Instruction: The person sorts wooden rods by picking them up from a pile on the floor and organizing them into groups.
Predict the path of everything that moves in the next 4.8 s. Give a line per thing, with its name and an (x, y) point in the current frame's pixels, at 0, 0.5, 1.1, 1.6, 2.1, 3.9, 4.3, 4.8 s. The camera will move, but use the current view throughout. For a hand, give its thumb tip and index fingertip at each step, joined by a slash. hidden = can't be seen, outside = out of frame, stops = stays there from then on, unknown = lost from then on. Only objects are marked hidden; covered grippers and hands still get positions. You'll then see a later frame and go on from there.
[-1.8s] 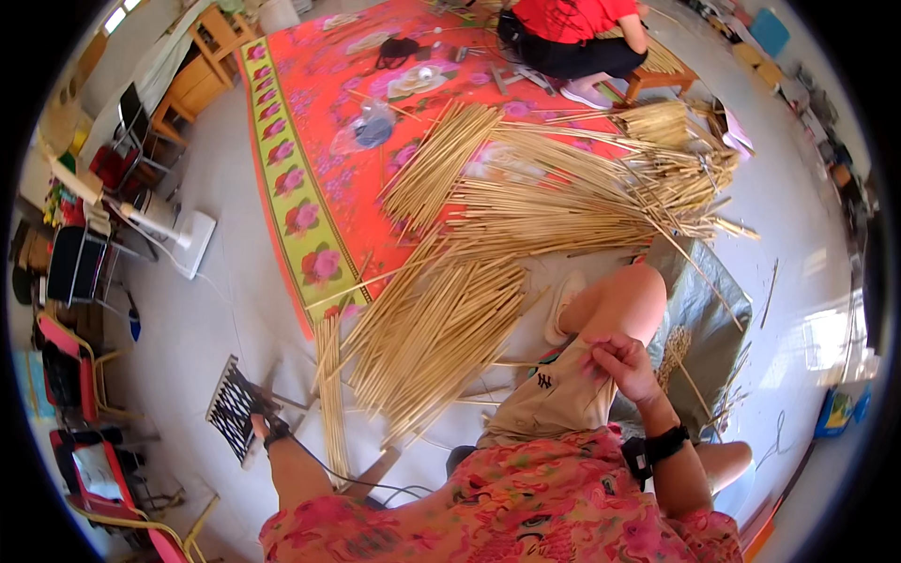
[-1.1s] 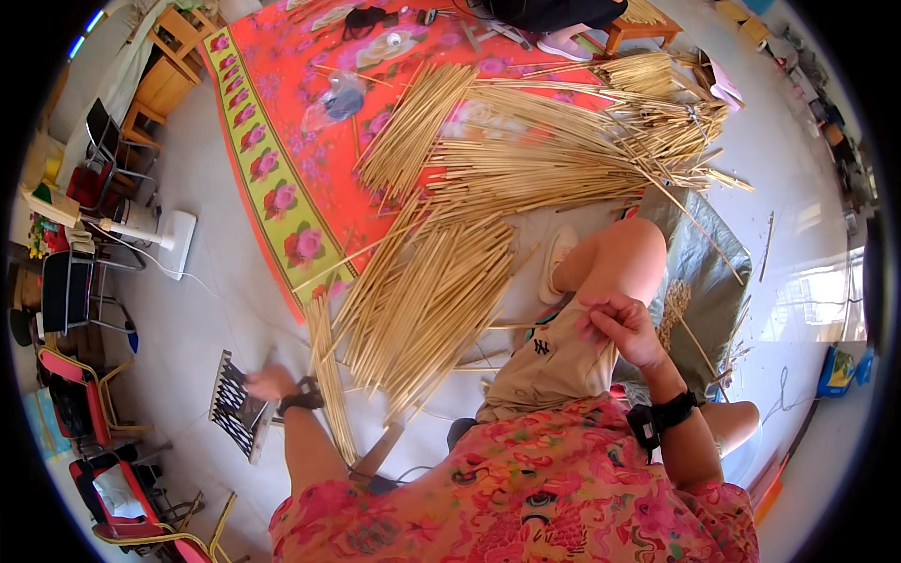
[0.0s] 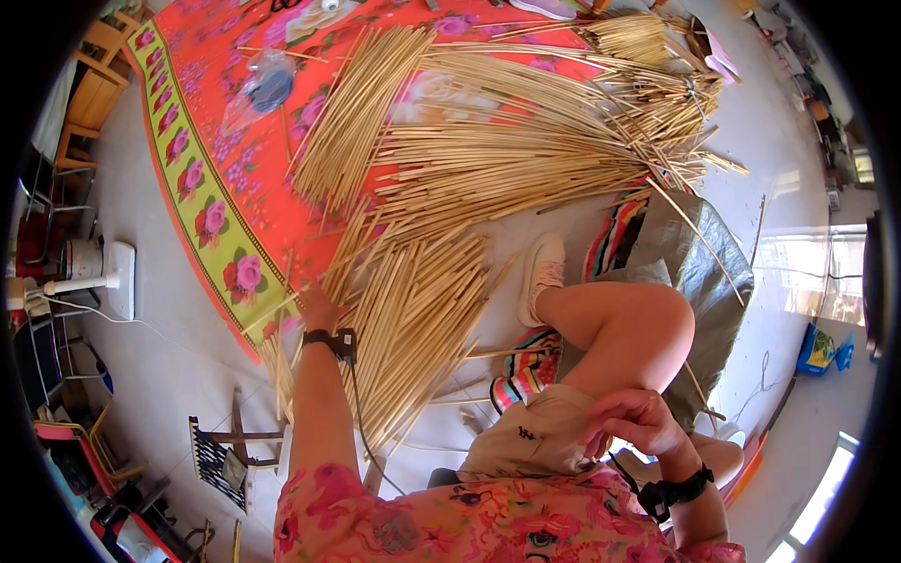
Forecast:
thin wooden rod: (300, 291) (319, 344) hidden hidden hidden hidden hidden hidden
left hand: (347, 309)/(311, 276) (352, 317)/(341, 308) (432, 264)/(420, 230) (472, 205)/(467, 167) (481, 158)/(465, 120) (494, 186)/(493, 148) (494, 183)/(498, 162) (503, 191)/(501, 172)
right hand: (608, 424)/(591, 413) (603, 423)/(586, 413) (643, 423)/(617, 405) (646, 427)/(644, 430) (638, 431)/(639, 436) (636, 429)/(637, 433) (634, 428)/(634, 433) (636, 416)/(636, 420)

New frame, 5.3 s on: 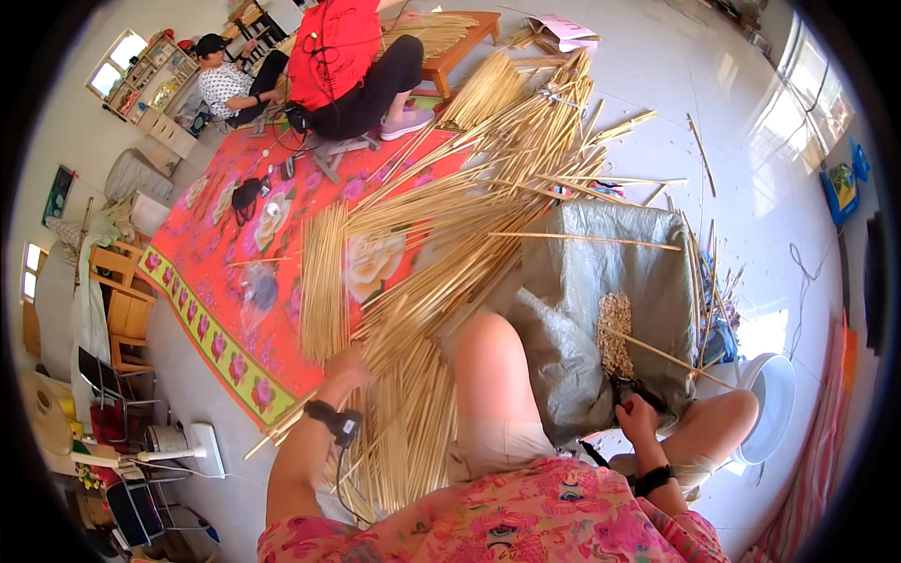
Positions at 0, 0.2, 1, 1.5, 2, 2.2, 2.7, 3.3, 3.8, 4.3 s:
bundle of wooden rods: (377, 338) (364, 340) (222, 175) (560, 119) (611, 243) (610, 270) (601, 290) (595, 298) (594, 293) (608, 283)
left hand: (369, 370)/(361, 352) (336, 394)/(327, 368) (242, 267)/(246, 212) (618, 138)/(587, 83) (628, 263)/(620, 258) (624, 280)/(615, 275) (605, 311)/(601, 306) (577, 305)/(575, 302) (588, 279)/(582, 280) (612, 291)/(610, 289)
right hand: (617, 408)/(626, 408) (612, 405)/(622, 403) (598, 407)/(608, 395) (629, 385)/(624, 377) (620, 409)/(616, 387) (605, 417)/(621, 384) (601, 414)/(612, 391) (614, 355)/(623, 351) (615, 319)/(609, 322) (600, 320)/(591, 316)

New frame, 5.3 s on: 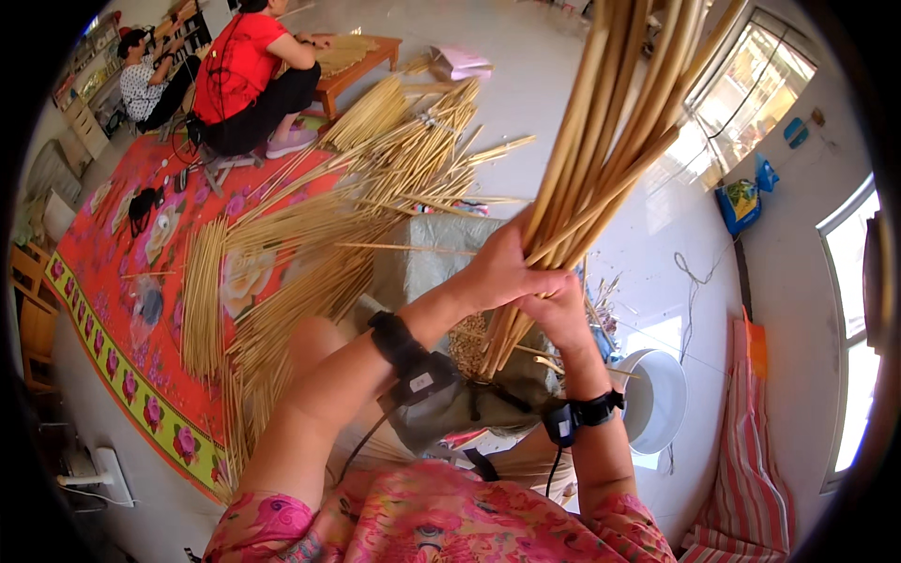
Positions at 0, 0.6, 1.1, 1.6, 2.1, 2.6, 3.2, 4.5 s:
bundle of wooden rods: (570, 211) (501, 275) (548, 244) (511, 282) (591, 245) (507, 300) (470, 324) (517, 322)
left hand: (573, 279)/(573, 229) (511, 329)/(513, 290) (540, 312)/(540, 258) (524, 320)/(520, 279) (561, 339)/(534, 198) (502, 363)/(510, 343) (464, 345)/(456, 333) (285, 342)/(262, 317)
right hand: (518, 299)/(517, 280) (468, 343)/(474, 309) (482, 320)/(491, 283) (461, 331)/(470, 299) (530, 289)/(536, 266) (505, 269)/(499, 264) (473, 344)/(472, 344) (536, 380)/(519, 382)

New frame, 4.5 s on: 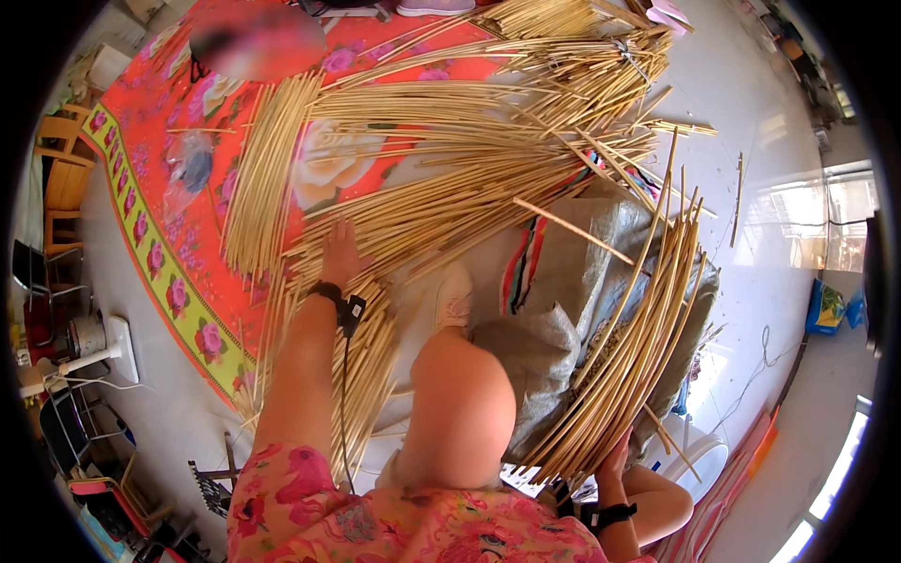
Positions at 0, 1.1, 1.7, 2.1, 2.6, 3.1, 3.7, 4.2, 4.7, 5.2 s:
bundle of wooden rods: (645, 352) (661, 349) (658, 341) (648, 340) (626, 339) (615, 337) (628, 352) stops
bundle of wooden rods: (415, 218) (439, 229) (429, 229) (413, 224) (407, 180) (324, 39) hidden hidden (625, 190) (624, 269)
single wooden rod: hidden hidden hidden hidden hidden hidden (251, 357) (802, 448) (686, 364) (672, 351)
left hand: (369, 259)/(347, 219) (419, 267)/(406, 215) (398, 252)/(400, 227) (378, 249)/(382, 226) (347, 244)/(342, 207) (279, 175)/(265, 115) unknown
right hand: (633, 426)/(614, 414) (620, 437)/(612, 425) (625, 432)/(613, 420) (624, 425)/(609, 413) (621, 417)/(604, 408) (620, 408)/(602, 398) (678, 406)/(691, 376) (671, 436)/(679, 416) (609, 450)/(600, 443) (625, 419)/(621, 413)

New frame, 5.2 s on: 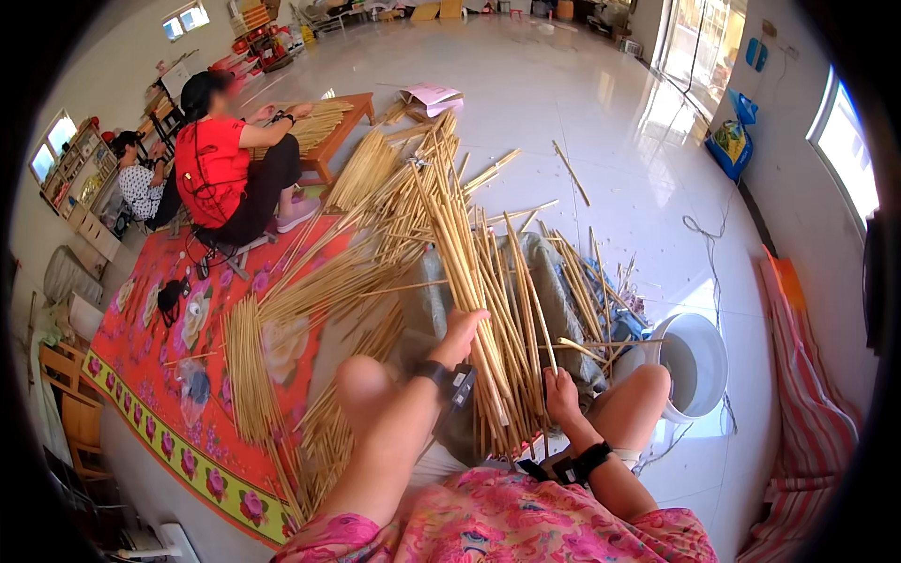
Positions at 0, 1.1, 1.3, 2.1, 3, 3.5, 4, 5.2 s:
bundle of wooden rods: (515, 321) (509, 344) (508, 336) (500, 313) stops
bundle of wooden rods: (466, 289) (493, 346) (497, 341) (485, 315) stops
bundle of wooden rods: (369, 352) (369, 352) (369, 352) (364, 363) (378, 358) (361, 351) (369, 358) (333, 359)
left hand: (487, 314)/(486, 312) (498, 367)/(471, 359) (496, 358)/(484, 363) (359, 399)/(332, 379) (366, 378)/(361, 368) (347, 368)/(346, 360) (362, 377)/(355, 365) (317, 380)/(318, 369)
right hand: (549, 371)/(548, 372) (511, 379)/(544, 349) (494, 382)/(529, 340) (516, 387)/(542, 339) stops

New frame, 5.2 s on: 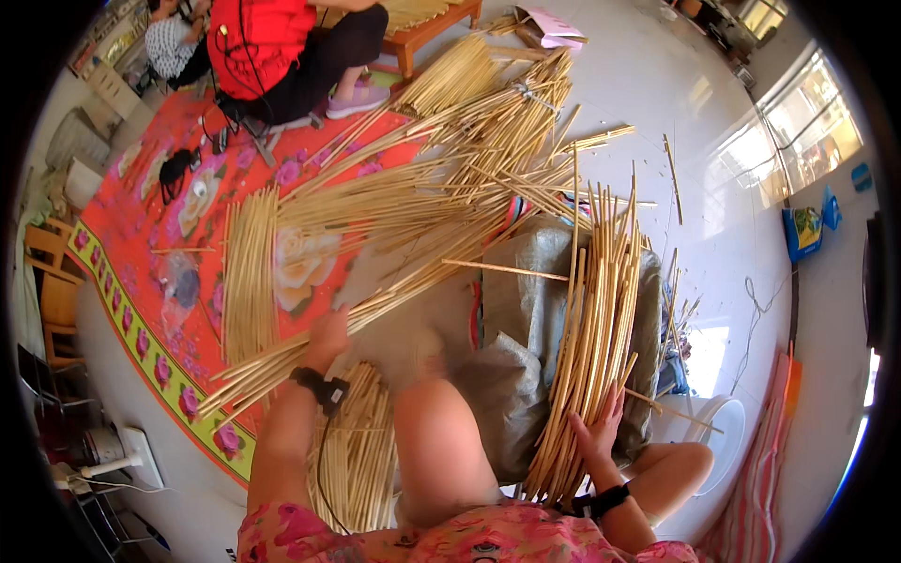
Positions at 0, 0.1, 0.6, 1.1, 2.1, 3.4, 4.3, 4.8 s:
bundle of wooden rods: (369, 310) (337, 314) (148, 232) hidden (739, 389) (729, 416) (611, 385) (592, 386)
left hand: (341, 329)/(344, 316) (310, 339)/(309, 322) (173, 347)/(146, 295) unknown
right hand: (572, 416)/(618, 384) (571, 410)/(615, 379) (569, 394)/(614, 363) (597, 410)/(627, 383) (606, 463)/(684, 398) (617, 464)/(678, 405) (593, 428)/(585, 425) (582, 434)/(571, 429)

